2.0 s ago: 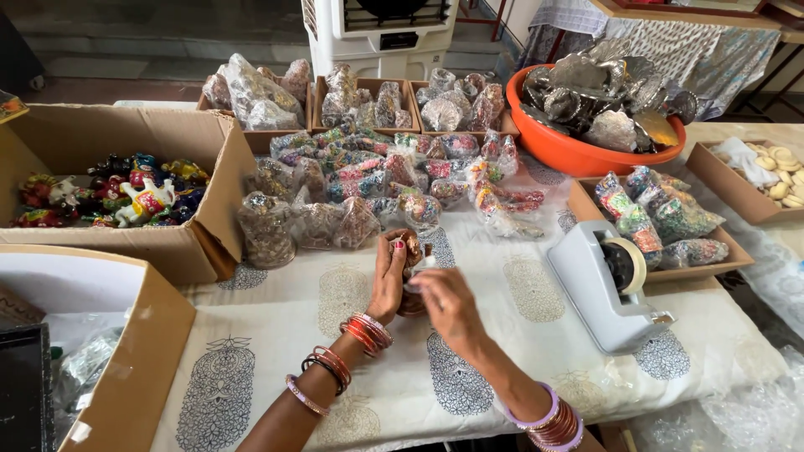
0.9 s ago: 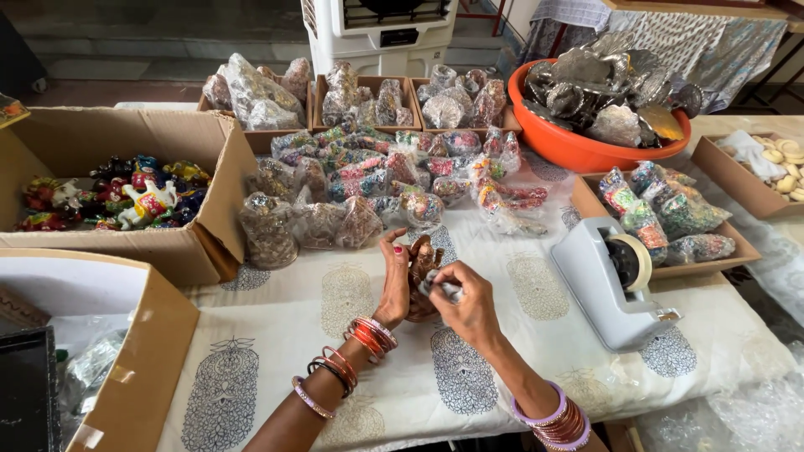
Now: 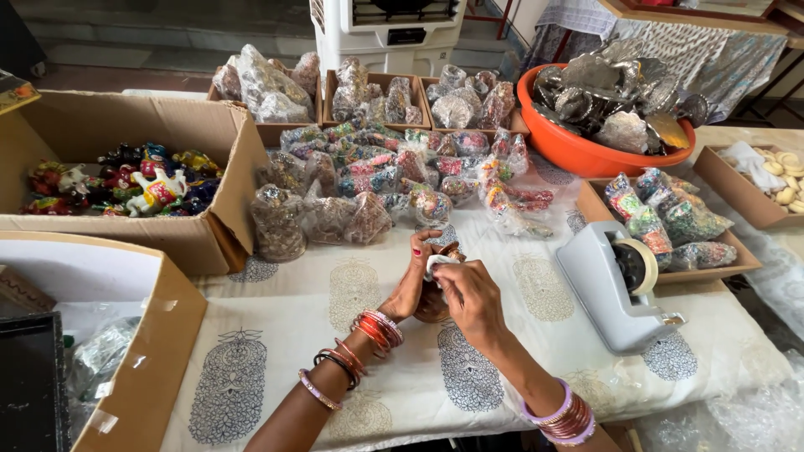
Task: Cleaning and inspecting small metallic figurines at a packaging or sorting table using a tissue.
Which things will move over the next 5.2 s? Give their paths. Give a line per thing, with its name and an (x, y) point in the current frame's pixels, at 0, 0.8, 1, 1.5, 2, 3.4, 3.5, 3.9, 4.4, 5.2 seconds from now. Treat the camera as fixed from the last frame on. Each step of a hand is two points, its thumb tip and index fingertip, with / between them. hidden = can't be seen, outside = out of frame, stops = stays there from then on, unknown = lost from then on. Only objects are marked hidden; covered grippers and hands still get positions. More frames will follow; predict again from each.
white tissue: (438, 264) (448, 277) (428, 297) (442, 289) (447, 304) (463, 268) (459, 265) (464, 291) (471, 310) (470, 308)
left hand: (414, 246)/(438, 233) (383, 229)/(439, 246) (370, 223)/(420, 236) (374, 219)/(421, 234) (411, 230)/(449, 251) (437, 249)/(446, 257) (437, 249)/(446, 256) (439, 250)/(450, 256) (435, 246)/(448, 255) (455, 286)/(444, 262)
right hand: (443, 277)/(444, 269) (405, 311)/(397, 308) (399, 328)/(398, 329) (412, 320)/(402, 318) (458, 316)/(452, 312) (467, 269)/(468, 262) (468, 266)/(468, 257) (470, 287)/(469, 279) (479, 301)/(480, 297) (471, 289)/(473, 285)

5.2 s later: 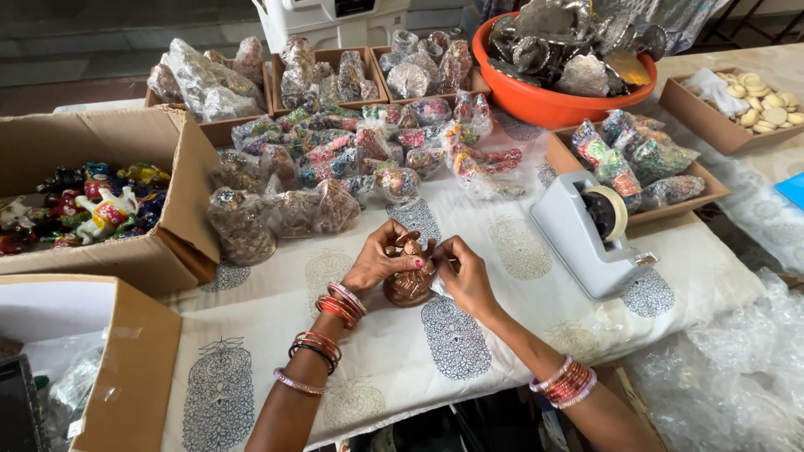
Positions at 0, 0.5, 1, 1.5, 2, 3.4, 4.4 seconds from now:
white tissue: (441, 282) (437, 279) (431, 297) (439, 289) (447, 285) (433, 289) (427, 302)
left hand: (422, 263)/(409, 240) (416, 262)/(404, 244) (414, 262)/(405, 244) (415, 277)/(423, 253) (418, 280)/(423, 237) (415, 278)/(427, 234) (411, 267)/(426, 238)
right hand: (440, 264)/(440, 259) (439, 260)/(441, 256) (440, 283)/(447, 282) (444, 279)/(448, 271) (442, 259)/(453, 253) (443, 287)/(449, 282) (436, 311)/(438, 308)

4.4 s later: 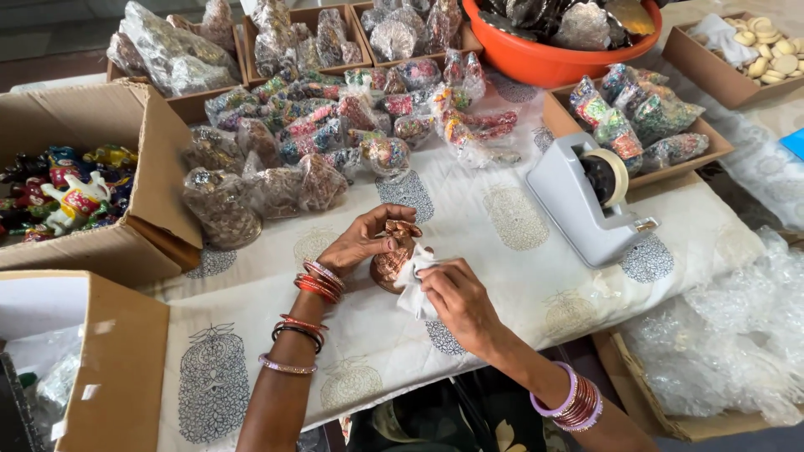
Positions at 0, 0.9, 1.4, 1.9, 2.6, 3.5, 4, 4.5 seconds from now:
small copper figurine: (393, 257) (429, 235) (437, 239) (435, 244) (436, 249) (415, 229) (404, 230) (409, 219)
white tissue: (417, 281) (440, 272) (436, 286) (462, 267) (456, 259) (427, 287) (425, 236) (407, 245)
left hand: (398, 247)/(414, 215) (427, 228)/(408, 221) (442, 233)/(433, 206) (443, 232)/(425, 209) (443, 235)/(429, 212) (387, 206)/(390, 196) stops
right hand: (427, 290)/(429, 287) (458, 261)/(454, 257) (444, 276)/(436, 269) (469, 250)/(463, 244) (460, 244)/(461, 237) (444, 300)/(439, 286) (446, 244)/(437, 233) (442, 257)/(427, 244)

